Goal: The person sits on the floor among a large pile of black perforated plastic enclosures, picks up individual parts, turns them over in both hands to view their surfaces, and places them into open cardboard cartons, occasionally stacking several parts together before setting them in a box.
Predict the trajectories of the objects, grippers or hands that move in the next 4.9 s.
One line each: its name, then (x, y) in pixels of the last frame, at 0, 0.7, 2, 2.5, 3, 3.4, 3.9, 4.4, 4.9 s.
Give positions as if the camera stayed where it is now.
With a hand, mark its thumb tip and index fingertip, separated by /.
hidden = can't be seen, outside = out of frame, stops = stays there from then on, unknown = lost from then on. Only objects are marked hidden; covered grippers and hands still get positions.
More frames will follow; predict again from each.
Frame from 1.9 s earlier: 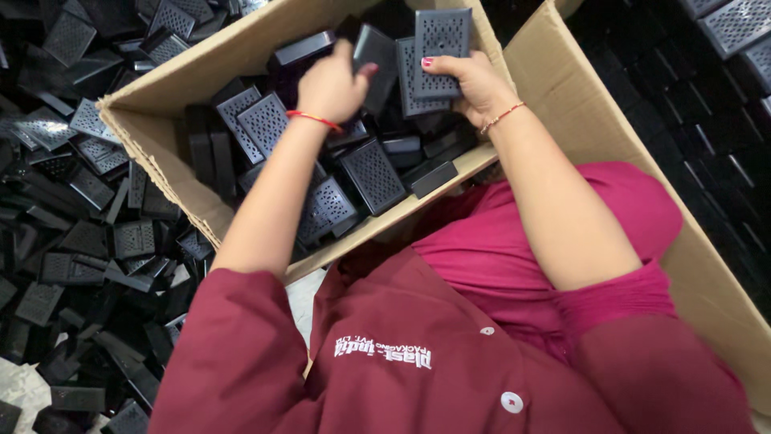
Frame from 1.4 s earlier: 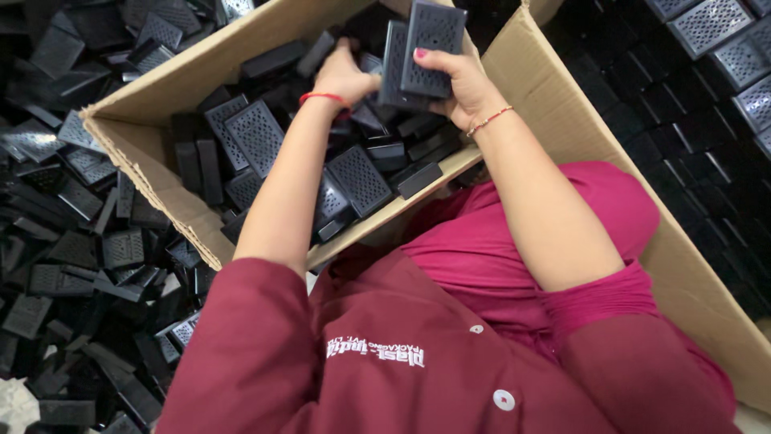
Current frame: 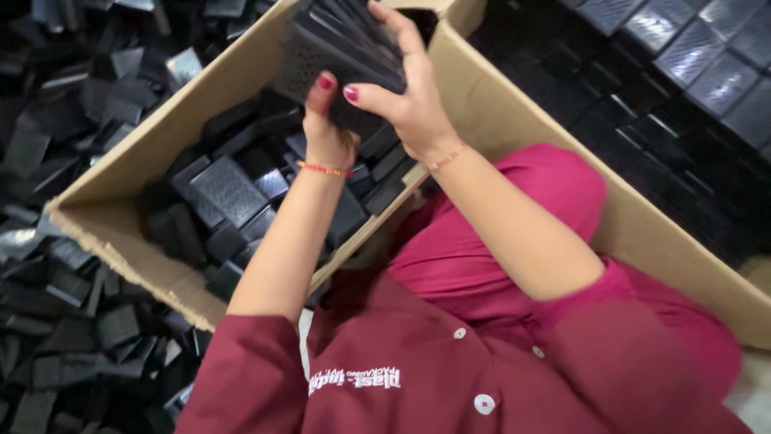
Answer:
stack of black perforated enclosures: (343, 63) (558, 45) (528, 32) (492, 30) (487, 27) (488, 36) (492, 24) stops
left hand: (330, 80)/(334, 34) (475, 102)/(445, 18) (364, 73)/(373, 46) (304, 113)/(315, 104) (310, 117)/(319, 106) (315, 130)/(323, 117) (323, 136)/(328, 116) (314, 142)/(291, 101) (311, 140)/(297, 110)
right hand: (359, 99)/(374, 15) (534, 110)/(561, 35) (523, 63)/(515, 61) (490, 56)/(477, 59) (485, 53)/(479, 54) (489, 50)/(492, 61) (464, 126)/(444, 111) (460, 34)/(454, 27) (359, 119)/(321, 82)

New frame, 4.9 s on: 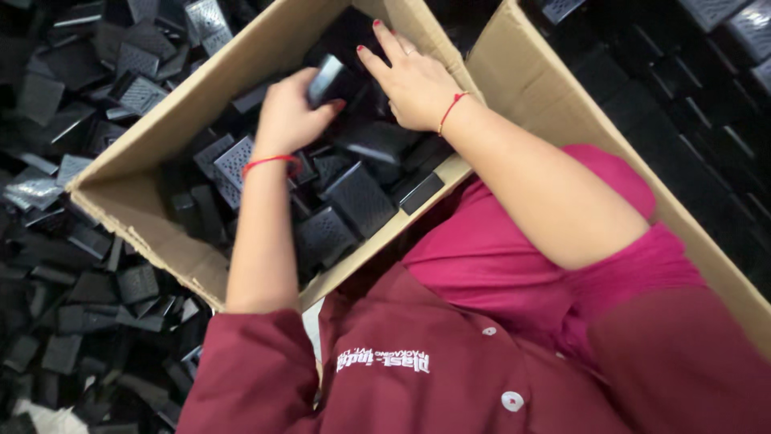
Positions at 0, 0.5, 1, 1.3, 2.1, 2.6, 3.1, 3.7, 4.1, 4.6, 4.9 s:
stack of black perforated enclosures: (328, 82) (307, 101) (318, 92) (344, 81) (303, 103) (361, 104) (309, 87) (313, 80) (537, 116) (589, 225) (581, 242)
left hand: (336, 108)/(324, 73) (300, 87)/(291, 63) (298, 66)/(281, 38) (306, 53)/(279, 31) (282, 76)/(292, 71) (343, 83)/(324, 52) (267, 80)/(296, 58) (284, 65)/(298, 50) (529, 121)/outside (514, 316)/(602, 184) (516, 298)/(592, 224)
right hand: (390, 90)/(353, 45) (374, 100)/(336, 79) (376, 22)/outside (362, 78)/(359, 52) (386, 130)/(383, 100) (365, 78)/(369, 50) (383, 107)/(370, 79) (447, 61)/(461, 27) (516, 189)/(617, 99) (684, 211)/(658, 147) (572, 231)/(649, 187)

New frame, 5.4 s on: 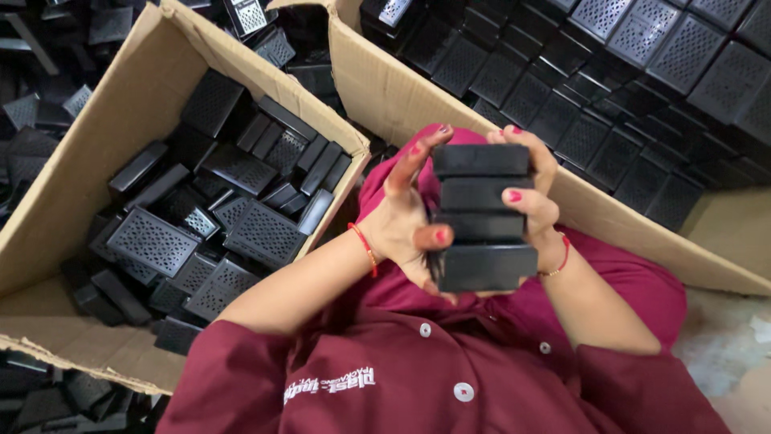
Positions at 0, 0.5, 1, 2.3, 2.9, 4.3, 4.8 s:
stack of black perforated enclosures: (482, 217) (476, 217) (460, 221) (437, 63) (482, 9) (427, 43) (414, 43)
left hand: (450, 302)/(451, 232) (453, 298)/(470, 240) (435, 266)/(527, 146) (427, 162)/(426, 76) (465, 70)/(446, 20) (367, 35)/(378, 5) (410, 45)/(415, 41)
right hand: (484, 204)/(509, 199) (464, 262)/(509, 191) (450, 272)/(499, 148) (488, 181)/(471, 85) (514, 80)/(497, 36) (470, 81)/(443, 74) (449, 84)/(423, 82)

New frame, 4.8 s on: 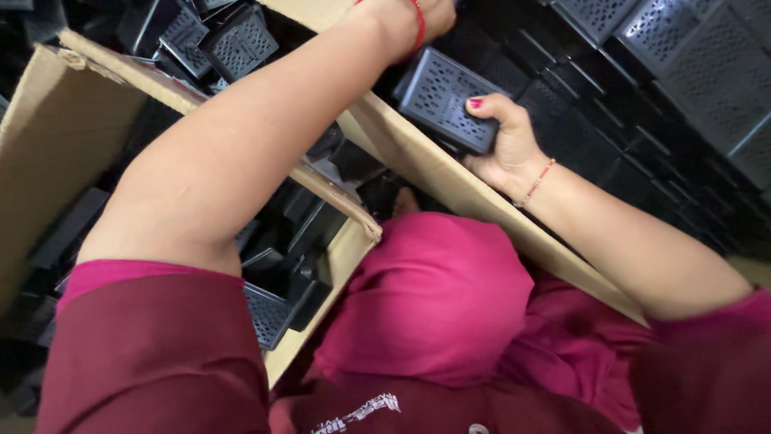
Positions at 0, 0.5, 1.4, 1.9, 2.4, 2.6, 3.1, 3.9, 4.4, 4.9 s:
stack of black perforated enclosures: (449, 101) (411, 84) (409, 73) stops
black perforated enclosure: hidden hidden hidden hidden (201, 147) (430, 103) (501, 54) (456, 50) hidden hidden
left hand: (421, 20)/(427, 15) (355, 35)/(375, 18) (207, 225)/(182, 176) (271, 261)/(268, 187) (211, 146)/(164, 86) (417, 118)/(394, 12) (366, 148)/(363, 116) (309, 296)/(326, 229) (293, 246)/(290, 204) (275, 162)/(275, 118)
right hand: (472, 108)/(438, 94) (406, 79)/(398, 67) (508, 10)/(415, 62) (582, 37)/(551, 17) (585, 125)/(563, 83) (519, 176)/(514, 100) (488, 86)/(508, 85) (463, 71)/(462, 96) (480, 92)/(470, 91) (453, 163)/(436, 152)

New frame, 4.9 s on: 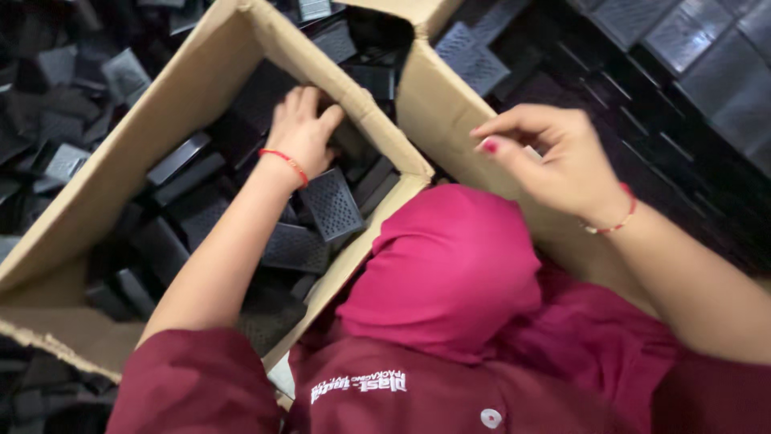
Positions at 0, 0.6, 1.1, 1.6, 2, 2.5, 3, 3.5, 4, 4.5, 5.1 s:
black perforated enclosure: hidden (374, 125) outside outside outside outside outside outside (493, 1) (493, 1) (480, 2)
black perforated enclosure: hidden hidden (338, 123) (338, 123) (338, 139) (318, 123) (300, 112) (302, 118) (308, 121) (292, 109) hidden
left hand: (329, 153)/(337, 115) (374, 157)/(352, 95) (323, 150)/(315, 113) (318, 156)/(334, 109) (323, 153)/(331, 121) (298, 132)/(295, 107) (299, 130)/(278, 109) (303, 135)/(283, 114) (309, 138)/(291, 118) (301, 134)/(270, 108) (490, 109)/(456, 52)
right hand: (495, 145)/(481, 136) (442, 175)/(440, 115) (519, 7)/(512, 19) (500, 30)/(501, 48) outside/(513, 21) (506, 2)/(506, 41) outside/(519, 18) outside/(518, 12) (507, 6)/(504, 42) (481, 33)/(486, 45) (480, 25)/(484, 26)

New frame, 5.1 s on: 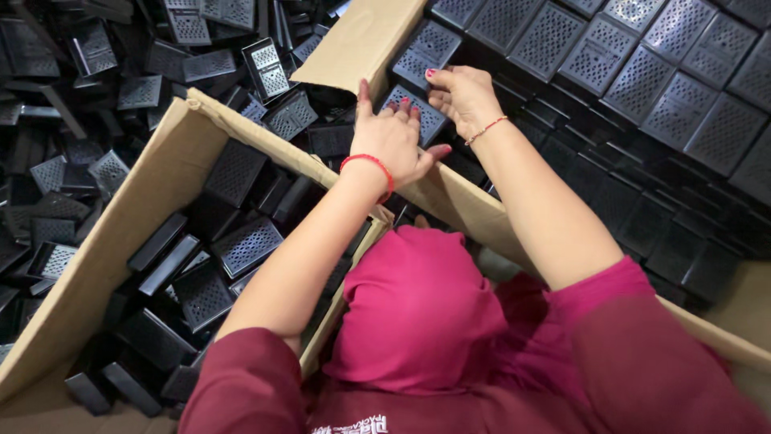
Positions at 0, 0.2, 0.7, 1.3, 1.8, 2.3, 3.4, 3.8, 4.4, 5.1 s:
black perforated enclosure: hidden hidden hidden hidden (304, 176) (385, 84) (420, 45) hidden hidden hidden
black perforated enclosure: hidden hidden hidden hidden hidden hidden hidden (275, 214) (292, 200) (299, 143)
left hand: (451, 146)/(411, 101) (455, 163)/(397, 140) (447, 152)/(407, 97) (246, 199)/(218, 190) (312, 198)/(299, 167) (385, 76)/(371, 23) (293, 95)/(289, 76) (299, 238)/(264, 192) (296, 211)/(287, 190) (320, 167)/(302, 140)
right hand: (430, 73)/(433, 73) (430, 78)/(451, 64) (422, 74)/(442, 76) (449, 46)/(448, 21) (414, 67)/(411, 50) (409, 74)/(392, 69) (437, 50)/(435, 36) (380, 81)/(373, 80) (320, 234)/(277, 168) (312, 156)/(302, 114)

